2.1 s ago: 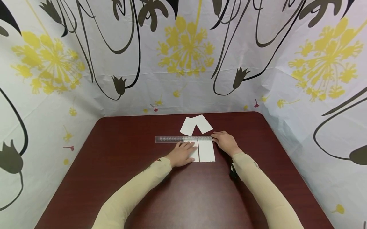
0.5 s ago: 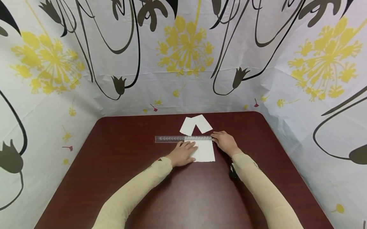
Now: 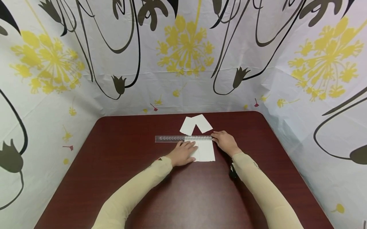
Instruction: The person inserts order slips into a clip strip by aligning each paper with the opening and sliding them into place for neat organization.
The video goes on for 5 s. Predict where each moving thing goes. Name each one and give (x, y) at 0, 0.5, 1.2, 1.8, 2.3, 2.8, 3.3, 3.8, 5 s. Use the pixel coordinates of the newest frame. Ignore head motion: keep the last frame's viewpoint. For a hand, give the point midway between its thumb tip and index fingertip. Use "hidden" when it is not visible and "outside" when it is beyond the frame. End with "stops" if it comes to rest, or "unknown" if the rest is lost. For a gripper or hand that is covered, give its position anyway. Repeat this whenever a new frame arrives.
left hand: (200, 153) (201, 150) (198, 141) (196, 135) (191, 128) (187, 126) stops

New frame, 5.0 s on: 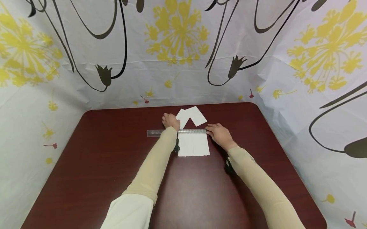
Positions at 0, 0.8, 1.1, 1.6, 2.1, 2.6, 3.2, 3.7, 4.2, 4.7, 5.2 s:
white paper order slip: (182, 118) (182, 118) (182, 117) (181, 115) (176, 109) (172, 109) (164, 116) (156, 120) (151, 121) (148, 126) (144, 133)
left hand: (180, 120) (181, 116) (181, 116) (180, 112) (174, 108) (169, 108) (161, 113) (153, 118) (148, 120) (144, 125) (140, 132)

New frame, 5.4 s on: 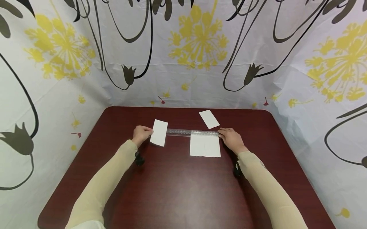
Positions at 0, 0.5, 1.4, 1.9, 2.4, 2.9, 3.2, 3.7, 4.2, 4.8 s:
white paper order slip: (159, 133) (155, 135) (152, 138) (153, 140) (155, 141) (157, 140) (158, 141) stops
left hand: (156, 131) (151, 134) (148, 138) (149, 140) (151, 140) (153, 139) (155, 139) (156, 139) (155, 138) (156, 136)

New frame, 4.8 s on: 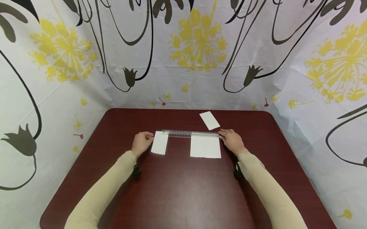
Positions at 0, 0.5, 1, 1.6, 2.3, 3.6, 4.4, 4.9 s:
white paper order slip: (160, 142) (160, 143) (160, 143) (161, 143) (163, 143) (167, 142) stops
left hand: (156, 137) (166, 145) (166, 148) (167, 148) (169, 148) (173, 147) (175, 147) unknown

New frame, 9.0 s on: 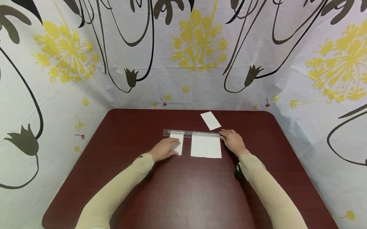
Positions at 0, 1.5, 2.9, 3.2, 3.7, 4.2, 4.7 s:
left hand: (182, 148) (183, 147) (186, 148) (186, 147) (187, 148) stops

